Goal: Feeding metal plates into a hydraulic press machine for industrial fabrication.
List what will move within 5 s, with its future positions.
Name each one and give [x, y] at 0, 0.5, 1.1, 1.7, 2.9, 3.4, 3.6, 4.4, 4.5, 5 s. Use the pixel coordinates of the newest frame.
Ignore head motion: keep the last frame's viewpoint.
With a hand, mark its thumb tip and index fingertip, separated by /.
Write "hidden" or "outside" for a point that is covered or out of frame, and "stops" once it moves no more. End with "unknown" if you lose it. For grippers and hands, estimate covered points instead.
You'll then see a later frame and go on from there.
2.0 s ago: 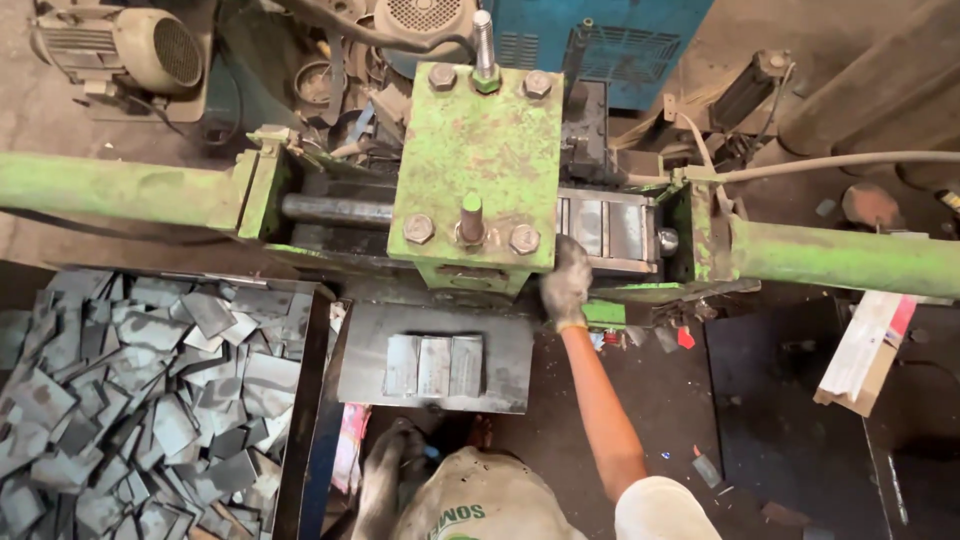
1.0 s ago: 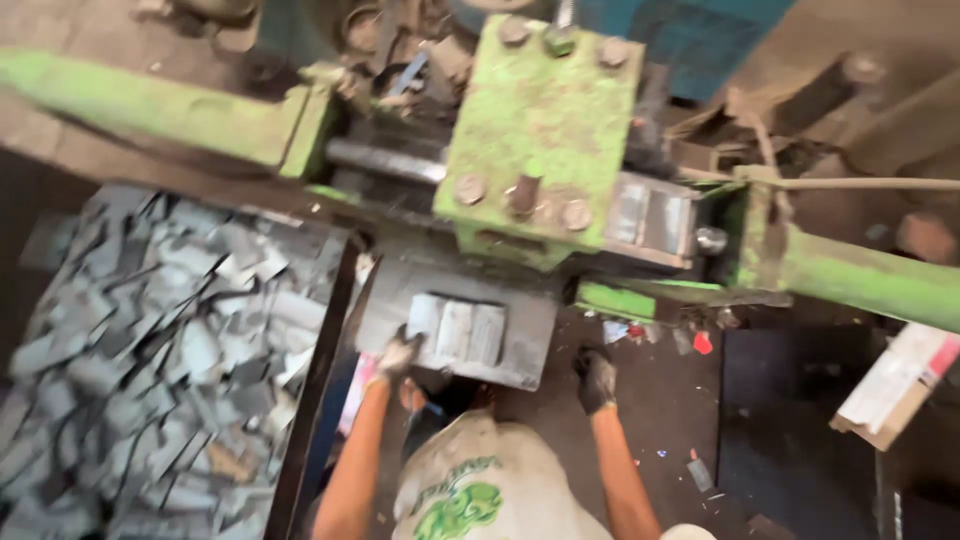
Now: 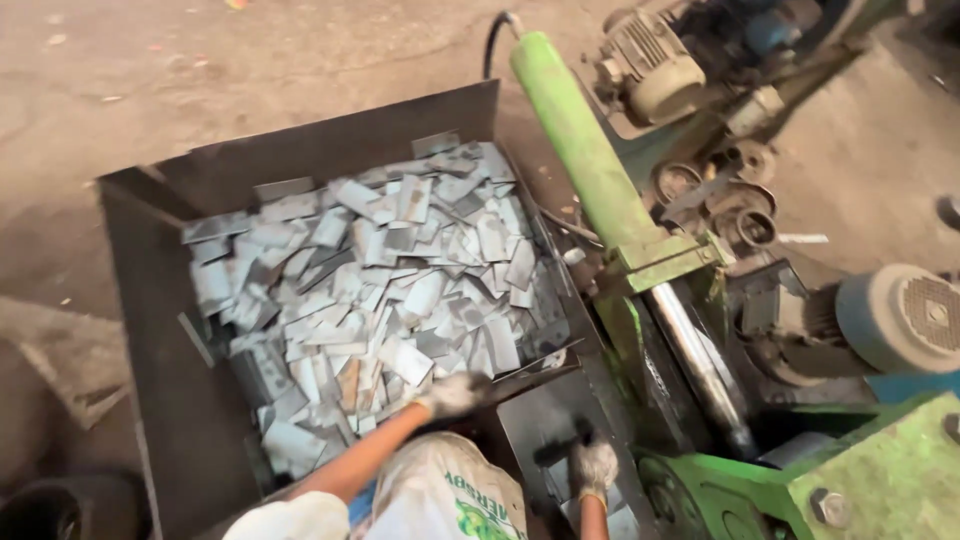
grey metal plate: hidden hidden hidden hidden [740, 305] [740, 305] [740, 305] [724, 351] [652, 398] [591, 452]
grey metal plate: hidden hidden hidden [572, 365] [589, 431] [584, 380] [567, 377] [490, 365] [486, 361] [652, 333]
grey metal plate: hidden hidden [473, 166] [570, 335] [615, 332] hidden hidden hidden hidden hidden
left hand: [487, 391]/[489, 384] [492, 215]/[466, 169] [455, 190]/[454, 182] [537, 363]/[544, 349] [587, 327]/[626, 363] [583, 306]/[598, 318] [562, 299]/[607, 334] [531, 309]/[543, 339] [528, 310]/[533, 337] [696, 293]/[700, 290]

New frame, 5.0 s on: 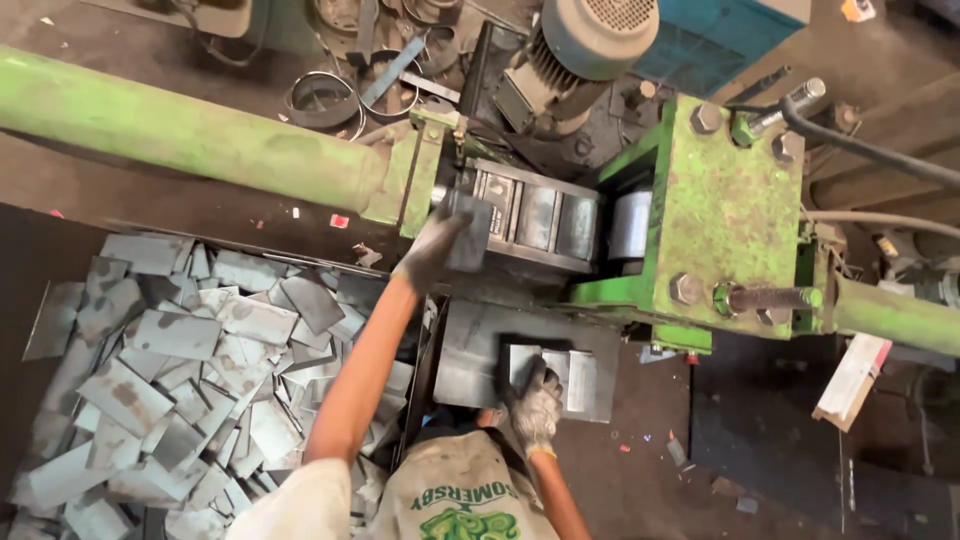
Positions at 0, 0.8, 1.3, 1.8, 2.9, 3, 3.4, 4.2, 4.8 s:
grey metal plate: [535, 216] [534, 212] [558, 364] hidden [558, 371] stops
grey metal plate: [576, 226] [576, 226] [576, 226] [576, 226] [594, 374] [596, 378] [581, 370] stops
grey metal plate: [470, 233] [517, 206] stops
grey metal plate: hidden [399, 416] [500, 246] [553, 210] [570, 220] stops
grey metal plate: hidden hidden hidden [453, 338] [522, 296] [542, 278] [596, 215] [584, 233] [584, 233]
left hand: [466, 220]/[466, 201] [394, 395]/[407, 388] [496, 230]/[495, 203] [436, 309]/[468, 310] [516, 288]/[530, 281] [532, 258]/[544, 255] [598, 178]/[581, 192] [472, 483]/[462, 469] [432, 482]/[423, 463]
right hand: [502, 386]/[541, 355] [550, 231]/[556, 196] [567, 361]/[573, 348] [521, 260]/[541, 233] [596, 382]/[611, 371] [598, 384]/[615, 368] [625, 415]/[632, 396] [673, 368]/[674, 355] unknown

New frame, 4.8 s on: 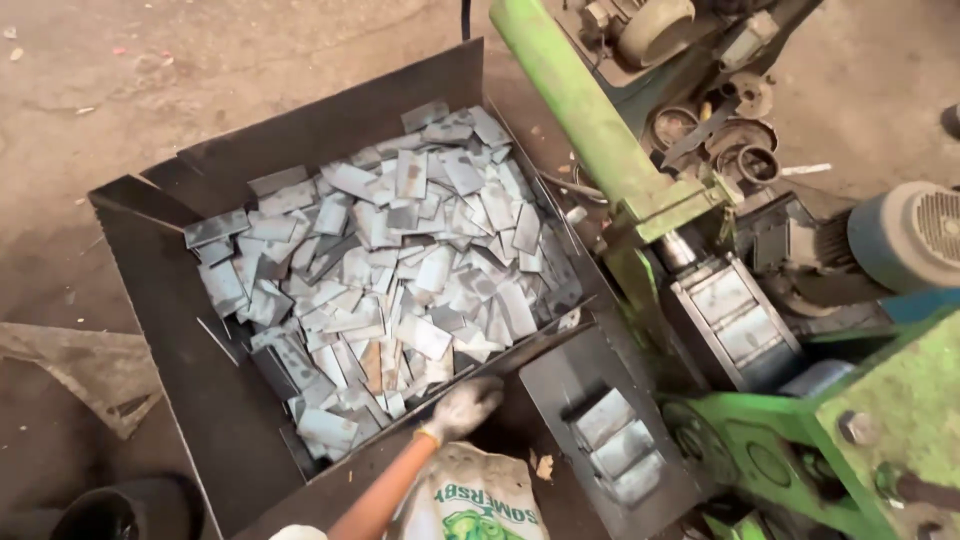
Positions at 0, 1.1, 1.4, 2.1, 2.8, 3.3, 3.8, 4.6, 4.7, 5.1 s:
grey metal plate: [770, 368] hidden hidden hidden hidden hidden hidden [682, 516] [713, 513] [728, 524]
grey metal plate: hidden hidden hidden [595, 401] outside [690, 530] outside outside outside outside
grey metal plate: hidden hidden [488, 158] [543, 342] [646, 492] hidden hidden hidden hidden outside
left hand: [498, 399]/[498, 387] [475, 150]/[480, 145] [468, 168]/[465, 167] [525, 345]/[528, 352] [613, 419]/[663, 449] [651, 452]/[695, 483] [658, 491]/[673, 487] [696, 531]/[698, 506] [715, 534]/[709, 508] [705, 513]/[697, 498]

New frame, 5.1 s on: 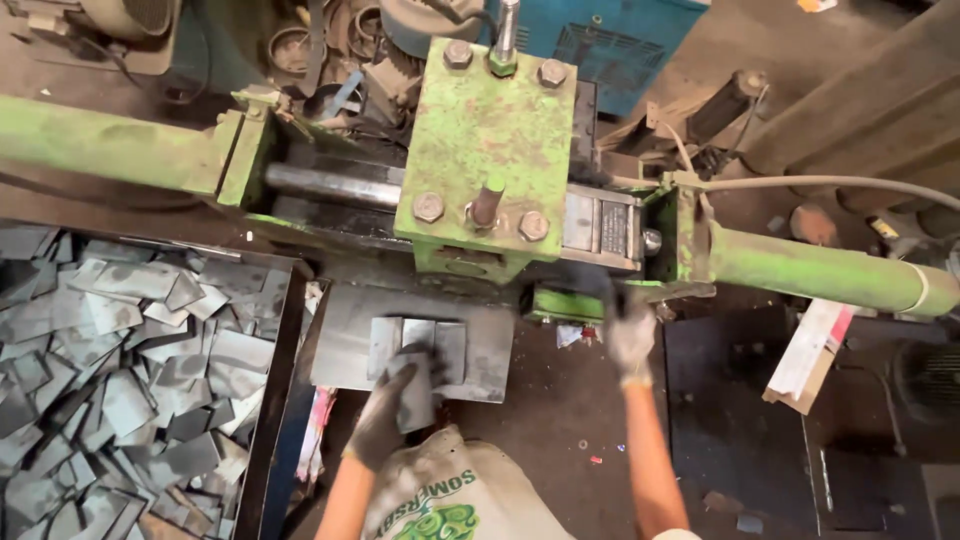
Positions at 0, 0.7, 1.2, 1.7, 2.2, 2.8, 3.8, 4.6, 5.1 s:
grey metal plate: hidden hidden hidden hidden hidden [586, 270] [398, 341] [406, 370] [406, 370]
grey metal plate: [578, 222] [587, 209] [466, 342] [465, 377] [422, 359] stops
grey metal plate: [618, 297] [621, 235] stops
grey metal plate: [414, 390] [366, 430] [331, 469] [419, 397] [574, 214] hidden [593, 237] stops
grey metal plate: hidden hidden hidden hidden [363, 438] [352, 434] [394, 403] [558, 231] [510, 216]
left hand: [416, 369]/[422, 356] [353, 411]/[373, 402] [305, 454]/[324, 438] [425, 373]/[420, 352] [361, 435]/[382, 429] [331, 418]/[357, 413] [384, 397]/[382, 385] [362, 418]/[377, 416] [355, 414]/[370, 413]
right hand: [603, 294]/[607, 282] [581, 224]/[587, 213] [482, 337]/[483, 321] [481, 390]/[484, 360] [575, 221]/[592, 213] [592, 253]/[585, 245] [424, 350]/[427, 337] [565, 251]/[568, 233] [531, 294]/[538, 267]

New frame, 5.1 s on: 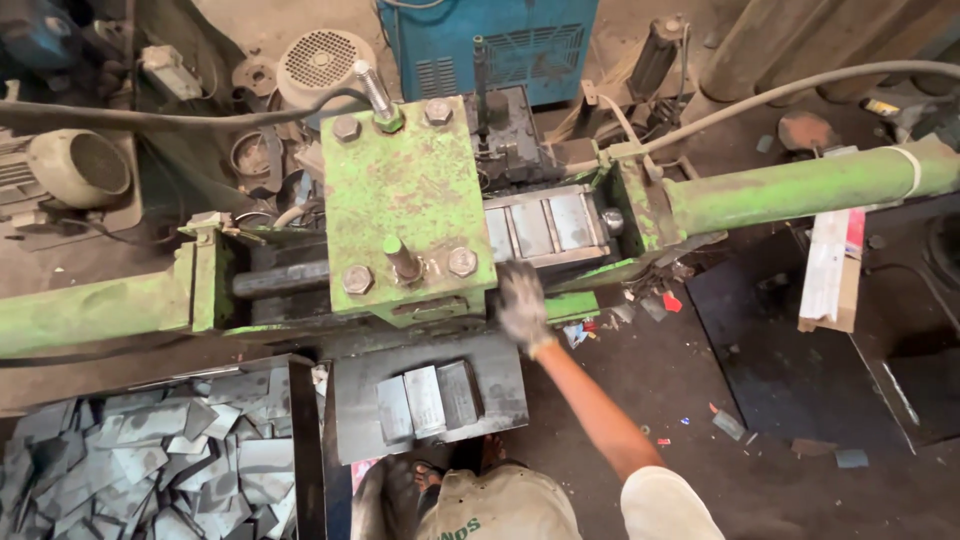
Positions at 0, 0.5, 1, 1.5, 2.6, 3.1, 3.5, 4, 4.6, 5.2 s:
grey metal plate: [497, 234] [497, 234] [497, 234] [497, 234] [497, 234] [497, 234] [497, 234] [497, 234] [311, 257] [379, 357]
grey metal plate: hidden hidden hidden hidden hidden hidden [139, 467] [197, 420] [165, 454] [187, 456]
grey metal plate: hidden hidden hidden hidden [106, 384] outside [174, 413] [228, 413] hidden hidden
left hand: [375, 465]/[390, 459] [368, 456]/[367, 451] [401, 400]/[371, 389] [400, 428]/[387, 409] [69, 398]/[64, 390] outside [80, 451]/[92, 437] [154, 429]/[185, 413] [168, 428]/[209, 421] [194, 431]/[220, 433]
right hand: [500, 297]/[497, 270] [557, 348]/[557, 345] [515, 369]/[511, 369] [430, 383]/[437, 371] unknown

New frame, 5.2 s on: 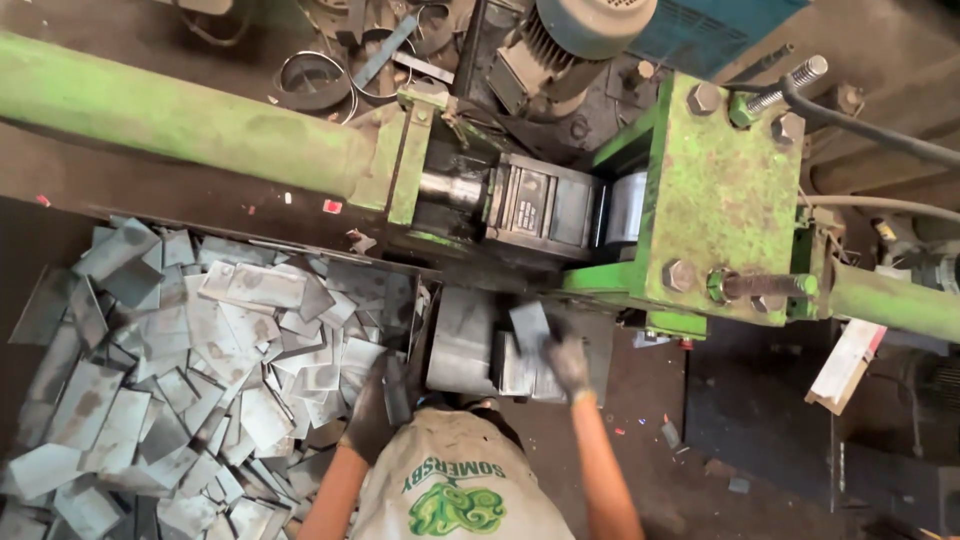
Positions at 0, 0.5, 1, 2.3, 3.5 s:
grey metal plate: hidden [600, 219] [600, 219] [600, 219] [619, 358]
grey metal plate: [569, 210] [569, 210] [542, 208] hidden [557, 366]
grey metal plate: [531, 328] [532, 362] hidden hidden [527, 362]
grey metal plate: [396, 390] [500, 214] [504, 195] stops
grey metal plate: hidden hidden [443, 349] [536, 199] [536, 199]
grey metal plate: hidden hidden hidden [456, 316] [412, 372]
left hand: [379, 355]/[406, 367] [495, 203]/[491, 189] [445, 325]/[460, 323] [461, 299]/[471, 296] [415, 383]/[423, 372]
right hand: [542, 336]/[549, 315] [511, 374]/[545, 346] [499, 223]/[522, 196] [527, 266]/[542, 244] [618, 350]/[620, 333]

